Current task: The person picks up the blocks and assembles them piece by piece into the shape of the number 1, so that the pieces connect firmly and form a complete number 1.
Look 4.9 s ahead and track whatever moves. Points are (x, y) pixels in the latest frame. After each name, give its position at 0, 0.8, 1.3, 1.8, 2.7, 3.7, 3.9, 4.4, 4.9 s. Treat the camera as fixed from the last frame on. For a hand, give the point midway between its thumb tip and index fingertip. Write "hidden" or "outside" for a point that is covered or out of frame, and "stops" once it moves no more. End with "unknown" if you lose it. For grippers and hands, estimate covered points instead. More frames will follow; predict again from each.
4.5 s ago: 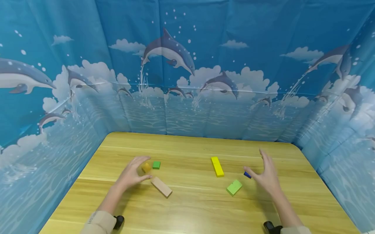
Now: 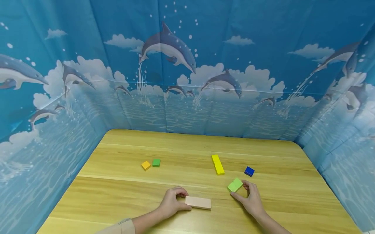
light green rectangular block: (235, 185) (235, 185) (235, 185) (233, 182) (207, 181) (202, 187) (202, 188) stops
right hand: (243, 187) (243, 187) (243, 187) (241, 183) (214, 180) (208, 187) stops

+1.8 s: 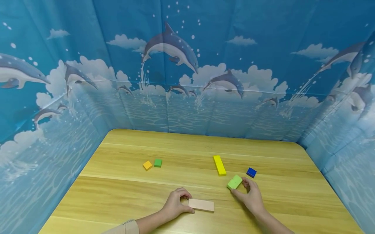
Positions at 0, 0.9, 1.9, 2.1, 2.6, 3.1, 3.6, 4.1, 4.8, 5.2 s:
light green rectangular block: (234, 183) (208, 181) (203, 188) (203, 188) (203, 189) stops
right hand: (243, 184) (216, 181) (210, 188) (210, 188) (211, 186) (210, 189) (210, 190) (220, 166) (227, 160) (227, 163)

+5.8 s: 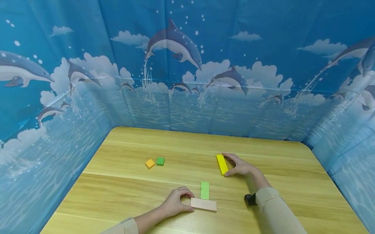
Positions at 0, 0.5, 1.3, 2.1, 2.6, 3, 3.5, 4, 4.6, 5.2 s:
long yellow block: (222, 164) (221, 164) (221, 163) (209, 168) (206, 170) (206, 170) (205, 171) (205, 173) stops
right hand: (229, 163) (229, 163) (229, 162) (216, 166) (213, 169) (212, 169) (213, 167) (213, 170) stops

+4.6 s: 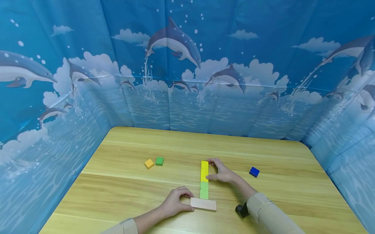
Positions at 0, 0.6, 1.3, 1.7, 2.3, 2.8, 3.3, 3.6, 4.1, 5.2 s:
small blue square block: (254, 172) (254, 172) (254, 172) (254, 172) (254, 172) (254, 172) (254, 170) (254, 170) (254, 170) (236, 156)
right hand: (212, 168) (211, 168) (232, 156) (252, 158) (262, 164) (260, 168) (260, 169) (260, 170) (260, 170) (242, 156)

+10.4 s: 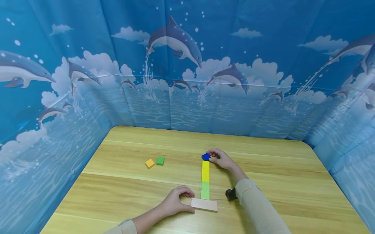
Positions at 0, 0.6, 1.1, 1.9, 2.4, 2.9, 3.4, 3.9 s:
left hand: (201, 203) (185, 178) (162, 165) (152, 165) (154, 166) (154, 165) (154, 166) (159, 163)

